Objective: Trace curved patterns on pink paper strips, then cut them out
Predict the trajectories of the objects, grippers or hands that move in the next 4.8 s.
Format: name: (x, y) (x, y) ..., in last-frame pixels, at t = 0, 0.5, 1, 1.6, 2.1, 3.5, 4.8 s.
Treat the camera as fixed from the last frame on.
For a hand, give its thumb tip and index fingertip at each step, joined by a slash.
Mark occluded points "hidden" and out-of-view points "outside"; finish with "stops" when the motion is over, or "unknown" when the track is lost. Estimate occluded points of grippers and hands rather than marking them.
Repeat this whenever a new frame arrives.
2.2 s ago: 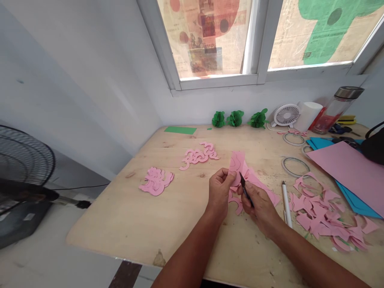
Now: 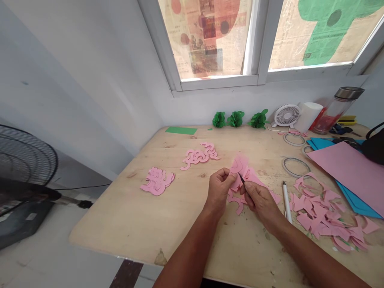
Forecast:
black thread snips: (245, 186) (244, 185) (244, 186) (244, 183) (252, 194) (254, 195) (251, 191)
left hand: (240, 173)/(234, 181) (239, 174)/(233, 181) (235, 171)/(230, 178) (235, 171)/(230, 177) (243, 176)/(236, 182) (243, 176)/(242, 179) (245, 177)/(243, 182)
right hand: (245, 181)/(241, 195) (245, 181)/(241, 196) (243, 183)/(243, 198) (246, 181)/(242, 195) (250, 179)/(251, 196) (249, 181)/(248, 197) (246, 182)/(247, 197)

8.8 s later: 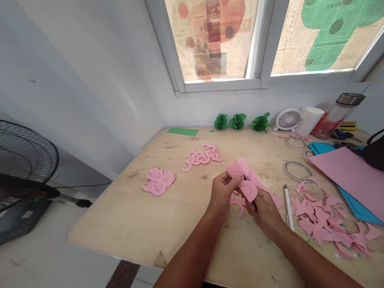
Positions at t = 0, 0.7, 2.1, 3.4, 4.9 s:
black thread snips: (251, 197) (250, 194) (248, 189) stops
pink paper strip with traced curves: (243, 181) (242, 183) (239, 186) (236, 187) (237, 188)
left hand: (244, 176)/(243, 180) (245, 177)/(243, 180) (244, 177)/(240, 182) (244, 177)/(236, 184) (244, 177)/(236, 183)

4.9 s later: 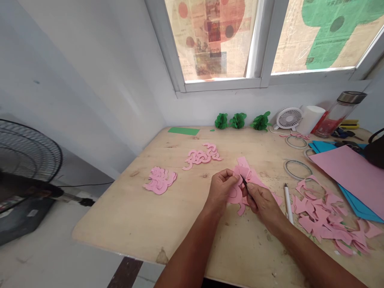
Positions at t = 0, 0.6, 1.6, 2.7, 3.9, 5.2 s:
pink paper strip with traced curves: (237, 186) (237, 187) (237, 186) (238, 187) (251, 190) (249, 192)
left hand: (244, 176)/(236, 181) (243, 176)/(236, 181) (244, 176)/(236, 182) (240, 174)/(235, 181) (248, 179)/(243, 185) (244, 177)/(239, 182)
right hand: (247, 183)/(243, 198) (247, 183)/(244, 198) (247, 183)/(244, 198) (247, 183)/(252, 201) (248, 184)/(246, 195) (248, 183)/(236, 186)

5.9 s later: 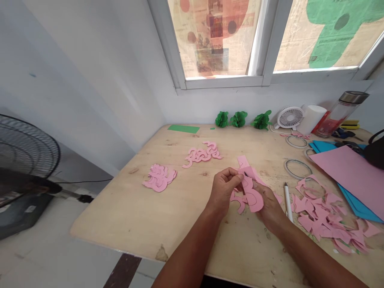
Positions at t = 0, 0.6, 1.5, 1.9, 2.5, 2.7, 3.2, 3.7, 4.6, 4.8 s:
pink paper strip with traced curves: (251, 190) (250, 190) (244, 191) (243, 191) (242, 192) (240, 193) (239, 193) (236, 193) stops
right hand: (249, 181)/(237, 183) (248, 181)/(242, 192) (248, 182)/(250, 198) (248, 181)/(253, 200) (249, 181)/(254, 201) (248, 182)/(252, 201) (248, 182)/(245, 198) stops

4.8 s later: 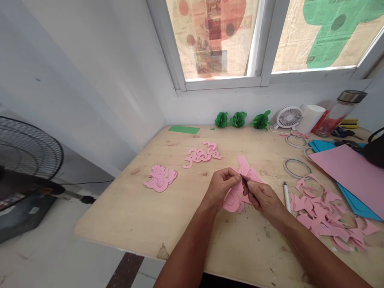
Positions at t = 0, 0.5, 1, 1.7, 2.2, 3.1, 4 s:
black thread snips: (246, 184) (246, 184) (252, 184) (250, 179) (261, 178) (265, 181) (252, 190)
pink paper strip with traced curves: (235, 193) (234, 193) (238, 190) (240, 187) (245, 179) (241, 170) (238, 167)
left hand: (244, 178)/(238, 182) (244, 178)/(238, 183) (243, 176)/(239, 181) (240, 171)/(235, 175) (248, 177)/(241, 181) (243, 173)/(241, 178) (240, 169)/(240, 174)
right hand: (247, 181)/(244, 196) (247, 181)/(245, 196) (252, 177)/(247, 191) (246, 182)/(242, 187) (248, 182)/(252, 185) (264, 172)/(256, 179) (251, 180)/(244, 189)

